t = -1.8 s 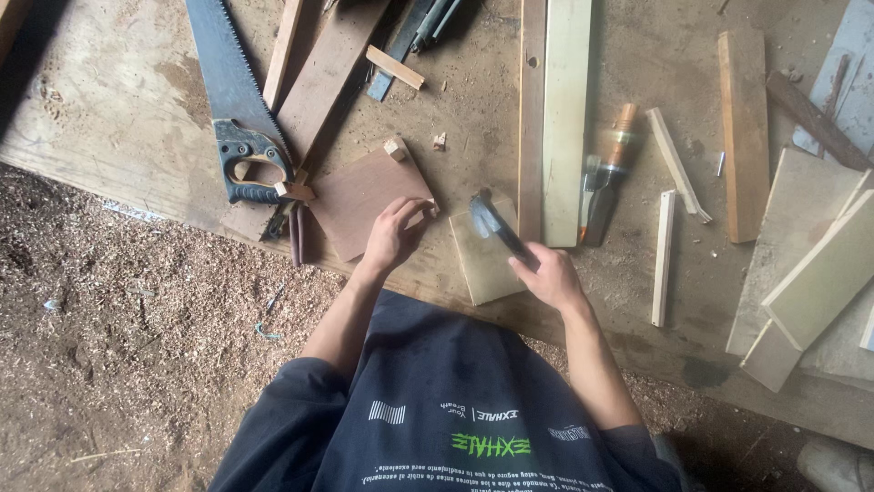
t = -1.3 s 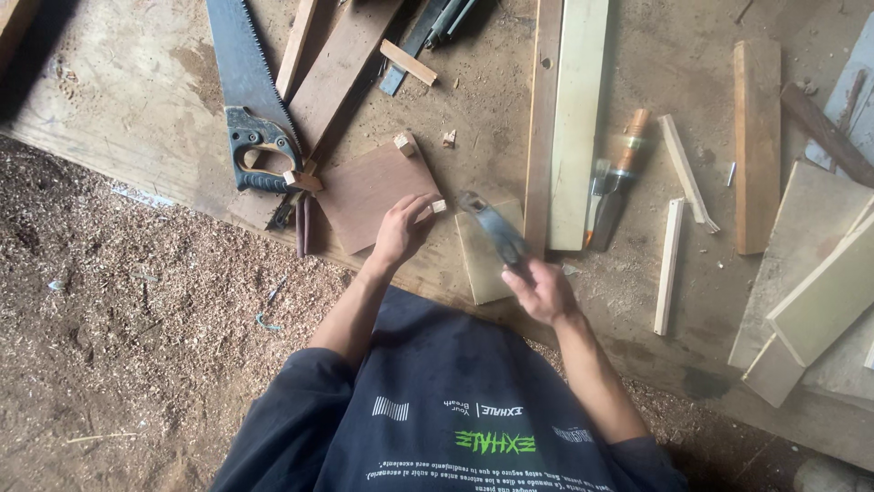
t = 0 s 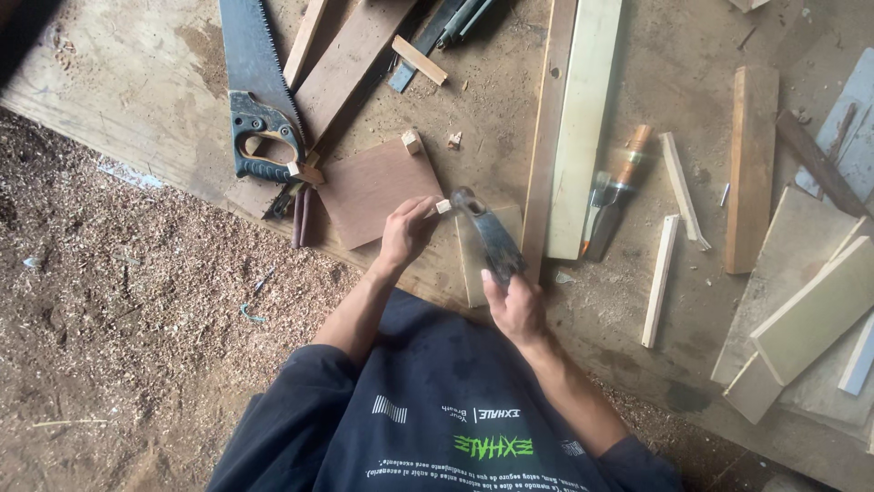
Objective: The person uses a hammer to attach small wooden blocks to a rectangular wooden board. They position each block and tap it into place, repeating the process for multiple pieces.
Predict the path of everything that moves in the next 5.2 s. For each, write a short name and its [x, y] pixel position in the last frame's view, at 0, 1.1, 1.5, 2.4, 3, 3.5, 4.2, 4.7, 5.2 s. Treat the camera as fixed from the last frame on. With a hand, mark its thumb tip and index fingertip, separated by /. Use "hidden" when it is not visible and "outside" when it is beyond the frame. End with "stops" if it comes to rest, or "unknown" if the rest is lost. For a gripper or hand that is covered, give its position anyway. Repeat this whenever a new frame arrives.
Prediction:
claw hammer: [497, 251] [494, 245] [506, 240] [529, 227] [524, 240] [510, 256] [497, 256] [485, 248] [479, 247]
right hand: [483, 272]/[492, 270] [483, 264]/[494, 265] [482, 264]/[496, 275] [513, 250]/[522, 263] [512, 261]/[520, 272] [499, 275]/[508, 275] [483, 272]/[492, 275] [483, 268]/[491, 261] [483, 270]/[495, 275]

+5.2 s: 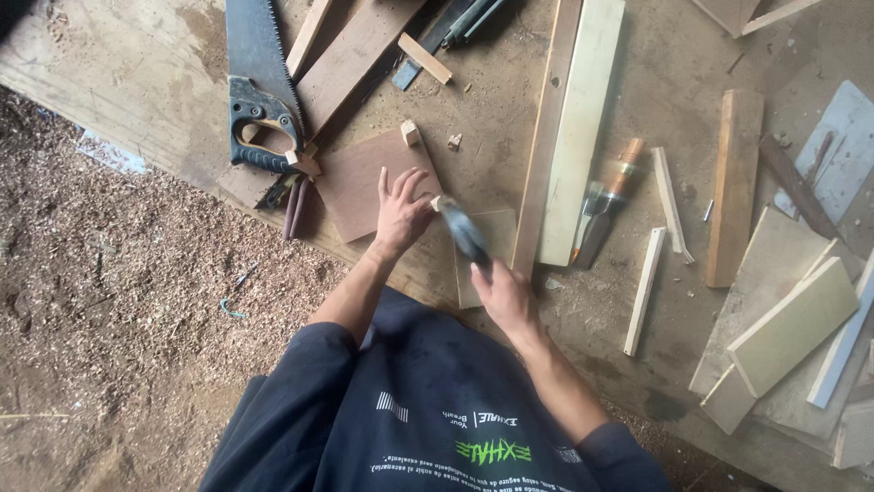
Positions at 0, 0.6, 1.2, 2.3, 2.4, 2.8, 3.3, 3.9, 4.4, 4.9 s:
claw hammer: [474, 247] [467, 246] [507, 235] [524, 232] [517, 230] [520, 229] [515, 229] [515, 229] [521, 229] [511, 241]
small pale wooden block: [437, 204] [432, 204] [435, 199] [484, 148] [479, 150] [468, 145] [463, 144] [468, 146] [468, 147] [456, 155]
left hand: [431, 214]/[432, 202] [431, 211]/[433, 199] [429, 208]/[427, 199] [465, 167]/[462, 167] [465, 168]/[459, 170] [467, 175]/[452, 169] [464, 177]/[453, 170] [460, 174]/[456, 171] [461, 170]/[455, 172] [451, 161]/[458, 160]
right hand: [477, 271]/[487, 276] [474, 268]/[484, 267] [493, 258]/[502, 265] [518, 254]/[527, 243] [517, 251]/[522, 236] [516, 247]/[524, 223] [516, 251]/[521, 242] [511, 248]/[515, 228] [512, 243]/[518, 227] [505, 253]/[514, 254]

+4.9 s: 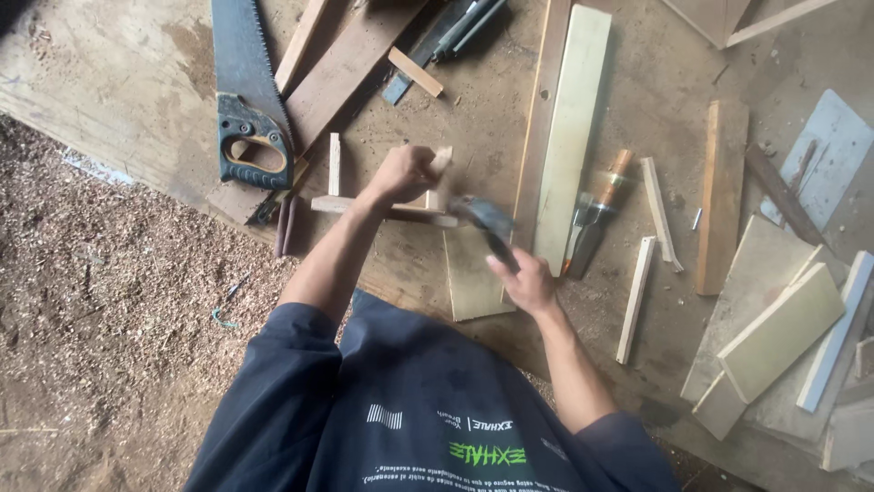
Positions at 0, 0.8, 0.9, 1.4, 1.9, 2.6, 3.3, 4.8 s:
claw hammer: [500, 246] [508, 254] [508, 255] [516, 274] [492, 289] [486, 255] [492, 268] [499, 266]
small pale wooden block: [441, 163] [417, 134] [415, 151] [394, 227] stops
left hand: [439, 167]/[446, 166] [402, 149]/[407, 156] [402, 169]/[401, 171] [392, 237]/[384, 230] [406, 269]/[405, 251] [400, 254]/[400, 246] [419, 248]/[401, 246] [416, 249]/[403, 246]
right hand: [494, 258]/[503, 259] [501, 272]/[506, 272] [499, 276]/[503, 274] [505, 293]/[509, 287] [488, 304]/[486, 293] [491, 274]/[497, 251] [492, 274]/[500, 251] [490, 282]/[495, 263]

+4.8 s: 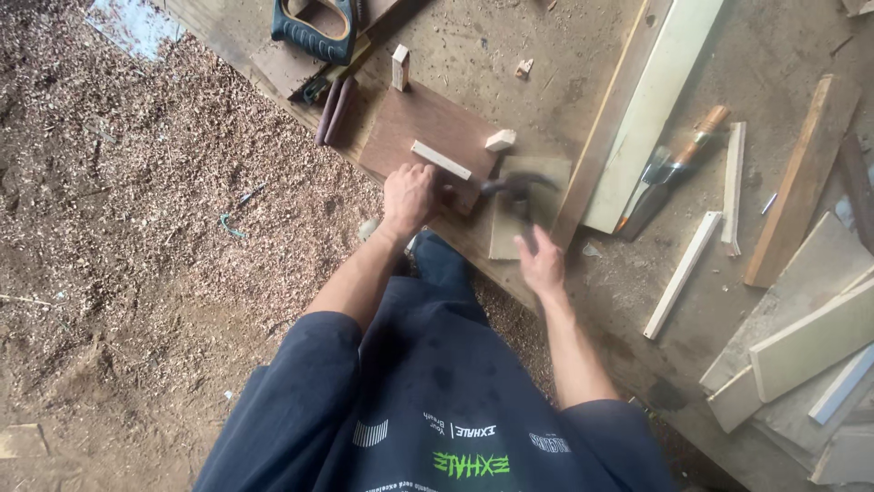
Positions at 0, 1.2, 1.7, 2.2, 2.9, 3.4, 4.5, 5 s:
claw hammer: [526, 224] [512, 241] [523, 230] [518, 208] [508, 255] [440, 258] [545, 229] [541, 199]
left hand: [442, 187]/[428, 180] [442, 185]/[427, 174] [438, 187]/[426, 175] [444, 183]/[426, 175] [426, 176]/[426, 169] [436, 167]/[426, 162] [456, 177]/[434, 164] [458, 179]/[443, 172]
right hand: [513, 239]/[522, 220] [492, 249]/[509, 244] [512, 246]/[532, 233] [524, 222]/[527, 208] [494, 276]/[500, 258] [444, 277]/[458, 267] [532, 238]/[548, 224] [540, 201]/[547, 178]

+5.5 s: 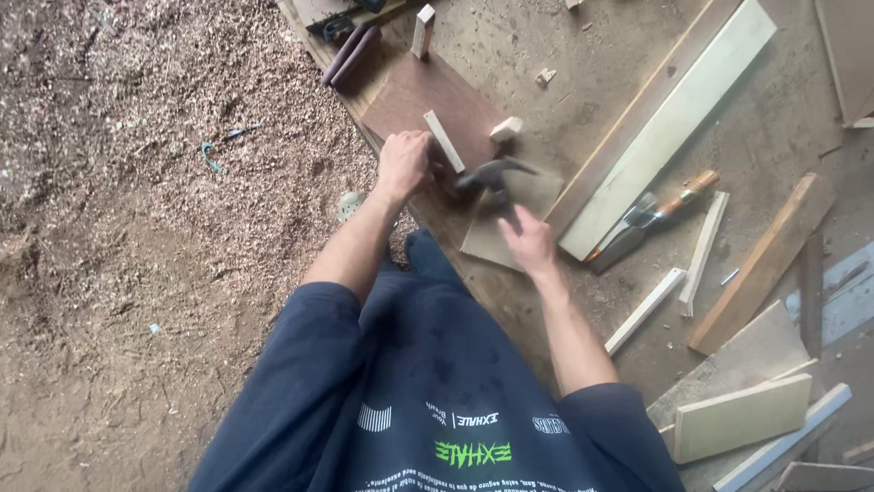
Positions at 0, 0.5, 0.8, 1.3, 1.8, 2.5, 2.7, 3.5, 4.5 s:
claw hammer: [507, 209] [516, 235] [486, 237] [477, 236] [478, 237] [471, 244] [479, 246] [520, 245] [492, 264]
small pale wooden block: [444, 141] [444, 141] [444, 141] [444, 141] [444, 141] [444, 141] [444, 141] [420, 151] [448, 215]
left hand: [436, 164]/[428, 152] [437, 165]/[429, 149] [437, 160]/[430, 148] [434, 153]/[431, 138] [426, 141]/[428, 137] [425, 158]/[424, 144] [427, 153]/[426, 143] [430, 153]/[430, 138] [443, 198]/[449, 184]
right hand: [508, 210]/[523, 194] [505, 234]/[516, 234] [475, 242]/[476, 249] [470, 239]/[469, 245] [464, 240]/[466, 245] [463, 241]/[466, 248] [473, 240]/[471, 244] [504, 248]/[528, 247] [482, 273]/[493, 251]

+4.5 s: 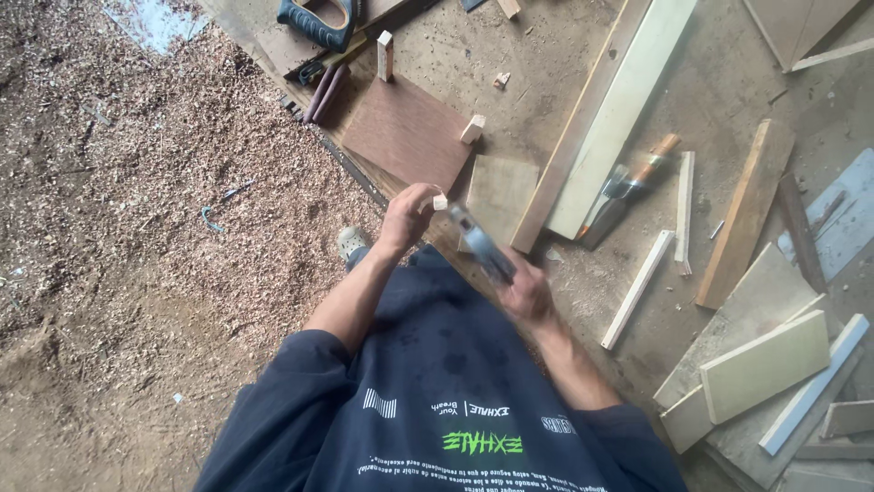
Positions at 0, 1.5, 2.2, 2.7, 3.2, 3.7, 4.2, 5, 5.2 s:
claw hammer: [492, 254] [466, 257] [481, 273] [470, 238] [499, 248] [519, 214] [520, 221] [482, 209] [482, 207]
small pale wooden block: [438, 202] [441, 202] [442, 202] [441, 197] [444, 200] [438, 176] [421, 163] [409, 129] [434, 142]
left hand: [435, 204]/[438, 189] [432, 196]/[437, 190] [433, 196]/[440, 190] [435, 197]/[439, 189] [435, 198]/[440, 190] [433, 187]/[440, 173] [422, 179]/[427, 174] [414, 144]/[400, 127] [405, 159]/[388, 133]
right hand: [485, 265]/[491, 242] [471, 272]/[477, 252] [470, 270]/[482, 247] [470, 255]/[479, 248] [476, 256]/[487, 243] [506, 223]/[513, 220] [507, 234]/[512, 230] [476, 222]/[484, 212] [483, 229]/[487, 207]

